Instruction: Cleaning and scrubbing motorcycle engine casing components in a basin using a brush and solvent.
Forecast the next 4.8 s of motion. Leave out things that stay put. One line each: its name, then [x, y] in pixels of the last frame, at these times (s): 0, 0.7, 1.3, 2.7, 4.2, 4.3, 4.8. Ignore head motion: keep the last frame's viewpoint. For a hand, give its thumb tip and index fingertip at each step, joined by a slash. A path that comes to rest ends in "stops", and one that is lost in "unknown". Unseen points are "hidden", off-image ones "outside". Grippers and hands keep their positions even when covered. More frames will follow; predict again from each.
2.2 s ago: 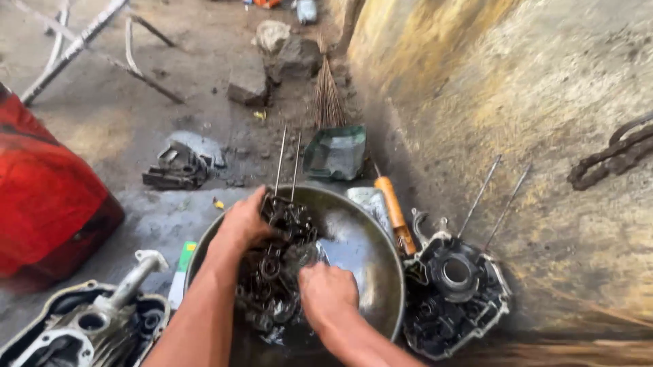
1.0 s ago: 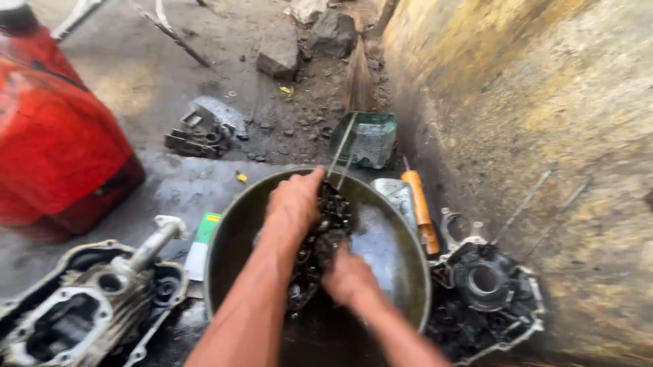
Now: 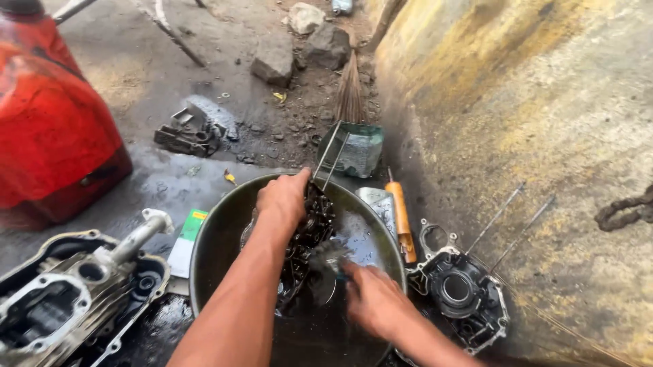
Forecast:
dark oily crankcase half with two long studs: [301, 240] [300, 251] [295, 253] [291, 254] [302, 256] [294, 256] [296, 255]
scrubbing brush with blue handle: [338, 268] [307, 273] [316, 264] [304, 264] [324, 255] [313, 260] [318, 253]
right hand: [346, 288]/[343, 263] [325, 277]/[329, 283] [329, 280]/[331, 281] [313, 295]/[319, 278] [338, 280]/[336, 269] [328, 291]/[330, 278] [331, 266]/[318, 248]

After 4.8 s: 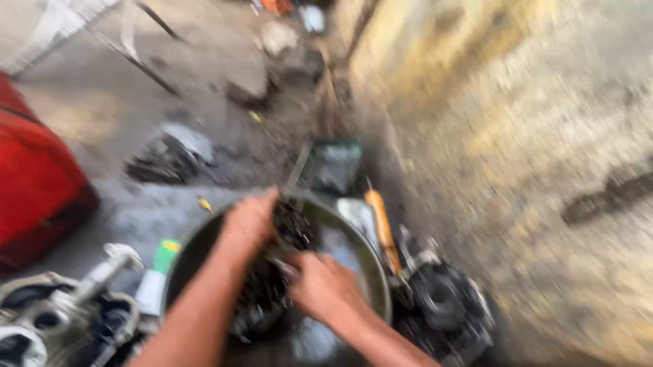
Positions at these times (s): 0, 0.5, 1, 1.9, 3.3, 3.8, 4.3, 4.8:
dark oily crankcase half with two long studs: [270, 270] [265, 266] [275, 267] [271, 270] [263, 262] stops
scrubbing brush with blue handle: [288, 267] [314, 255] [308, 263] [309, 270] [318, 273] [321, 290] [326, 284] hidden
left hand: [271, 233]/[272, 189] [287, 215]/[270, 180] [298, 234]/[272, 218] [301, 233]/[275, 206] [272, 233]/[246, 200] [273, 230]/[246, 201] [265, 234]/[251, 199] [273, 231]/[253, 202]
right hand: [300, 280]/[288, 262] [329, 276]/[326, 255] [302, 287]/[303, 271] [308, 290]/[305, 295] [336, 299]/[321, 281] [326, 314]/[326, 310] [317, 311]/[314, 306] [306, 296]/[304, 282]

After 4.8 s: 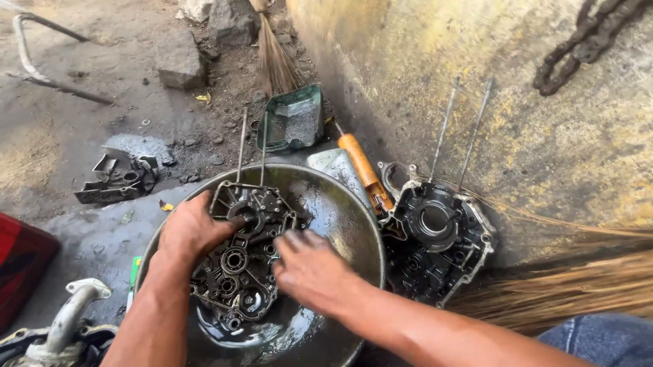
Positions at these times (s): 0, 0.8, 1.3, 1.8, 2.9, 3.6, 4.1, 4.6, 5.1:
dark oily crankcase half with two long studs: [241, 255] [249, 255] [249, 250] [247, 250] [250, 248] [250, 248] [256, 233] [260, 228] [270, 255]
scrubbing brush with blue handle: hidden hidden hidden [334, 292] hidden hidden hidden hidden [332, 265]
left hand: [243, 224]/[216, 201] [253, 224]/[224, 192] [254, 224]/[227, 197] [253, 225]/[228, 196] [253, 224]/[228, 189] [253, 222]/[226, 183] [241, 216]/[214, 192] [242, 208]/[223, 191] [257, 227]/[223, 193]
right hand: [296, 277]/[291, 263] [305, 283]/[299, 282] [316, 271]/[296, 269] [303, 264]/[290, 280] [292, 289]/[278, 289] [302, 276]/[276, 266] [287, 290]/[265, 274] [306, 294]/[296, 293] [342, 277]/[333, 237]

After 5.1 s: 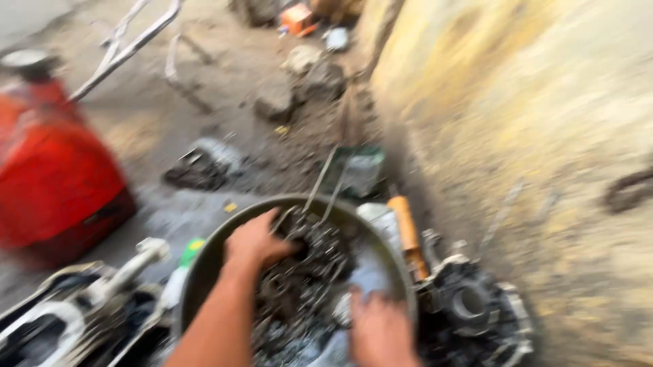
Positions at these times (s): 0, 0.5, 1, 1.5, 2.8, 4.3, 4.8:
dark oily crankcase half with two long studs: [298, 280] [295, 275] [300, 274] [300, 275] [295, 277] [301, 265] [289, 281]
scrubbing brush with blue handle: [349, 311] [329, 332] [323, 334] [313, 306] [325, 332] [342, 277] [334, 285]
left hand: [297, 250]/[276, 210] [303, 249]/[284, 208] [303, 250]/[293, 217] [302, 251]/[294, 215] [301, 257]/[288, 230] [299, 253]/[289, 230] [294, 261]/[277, 238]
right hand: [355, 327]/[358, 284] [336, 334]/[335, 336] [339, 354]/[341, 330] [324, 319]/[324, 305] [333, 324]/[336, 334] [343, 317]/[346, 315] [339, 320]/[345, 302]

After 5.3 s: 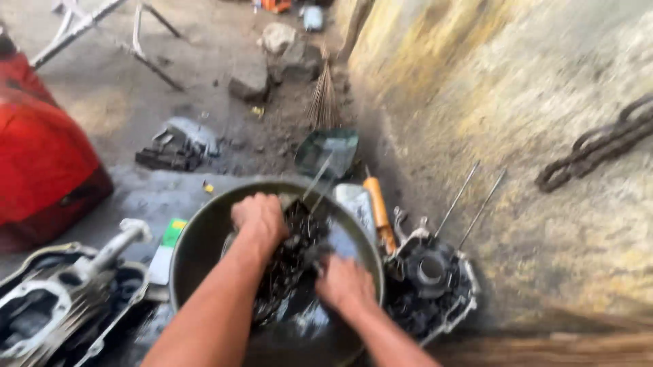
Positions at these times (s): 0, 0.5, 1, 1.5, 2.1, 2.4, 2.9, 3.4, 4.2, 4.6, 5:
scrubbing brush with blue handle: [320, 263] [332, 276] [316, 310] [335, 239] [334, 313] [312, 317] stops
left hand: [281, 237]/[270, 216] [296, 238]/[281, 218] [301, 241]/[287, 212] [296, 234]/[290, 206] [292, 236]/[286, 212] [298, 236]/[290, 208] [287, 230]/[293, 206] [289, 231]/[291, 202] [290, 223]/[294, 206] [291, 218]/[294, 205] [293, 218]/[296, 204]
right hand: [323, 289]/[326, 277] [333, 286]/[338, 276] [319, 327]/[326, 307] [334, 253]/[340, 240] [346, 329]/[346, 299] [320, 328]/[323, 302] [256, 341]/[262, 313] [327, 286]/[318, 278] [333, 290]/[322, 277] [338, 297]/[323, 278] [328, 299]/[330, 254]

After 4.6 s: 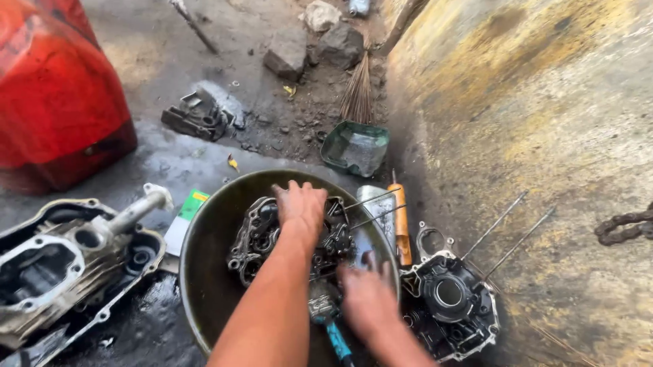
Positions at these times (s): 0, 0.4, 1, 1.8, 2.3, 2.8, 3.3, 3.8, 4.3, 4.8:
scrubbing brush with blue handle: [328, 316] [328, 316] [328, 316] [328, 316] [328, 316] [310, 314] [293, 312] [330, 299] [336, 284] [331, 283]
left hand: [313, 213]/[317, 199] [315, 213]/[319, 199] [313, 223]/[318, 201] [315, 215]/[320, 198] [318, 221]/[322, 200] [320, 234]/[319, 201] [309, 218]/[307, 191] [311, 220]/[308, 194] [313, 225]/[301, 194] [335, 222]/[309, 193]
right hand: [351, 302]/[337, 280] [338, 301]/[349, 256] [345, 296]/[350, 261] [358, 294]/[359, 250] [370, 287]/[349, 261] [317, 308]/[334, 289] [265, 332]/[266, 305] [336, 329]/[341, 300] [340, 303]/[337, 286] [329, 295]/[340, 273]

